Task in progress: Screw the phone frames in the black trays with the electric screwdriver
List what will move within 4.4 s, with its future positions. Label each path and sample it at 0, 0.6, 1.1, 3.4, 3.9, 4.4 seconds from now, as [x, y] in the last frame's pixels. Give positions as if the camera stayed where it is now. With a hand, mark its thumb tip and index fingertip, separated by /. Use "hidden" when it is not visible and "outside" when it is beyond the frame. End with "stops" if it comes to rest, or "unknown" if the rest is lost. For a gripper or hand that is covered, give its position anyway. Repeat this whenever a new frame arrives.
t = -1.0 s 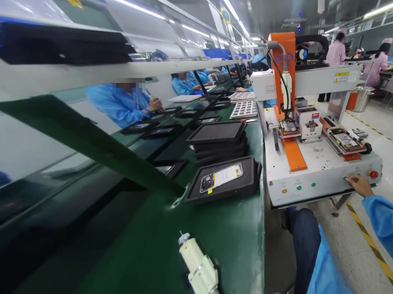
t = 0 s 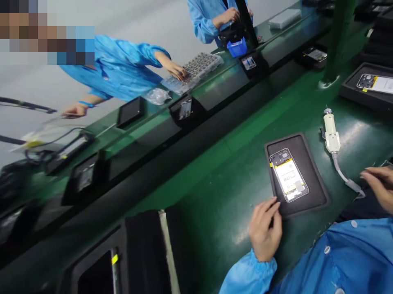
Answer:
phone frame with yellow tab: [289, 175] [289, 175] [289, 175] [290, 175] [294, 178] outside
black foam tray: [296, 175] [296, 175] [296, 175] [299, 172] [296, 181] outside
left hand: [276, 211]/[282, 206] [284, 200]/[283, 189] [275, 190]/[277, 180] [278, 176]/[264, 161] [283, 198]/[277, 184] outside
right hand: [362, 176]/[359, 171] [346, 139]/[328, 131] [334, 134]/[329, 131] [335, 166]/[329, 156] unknown

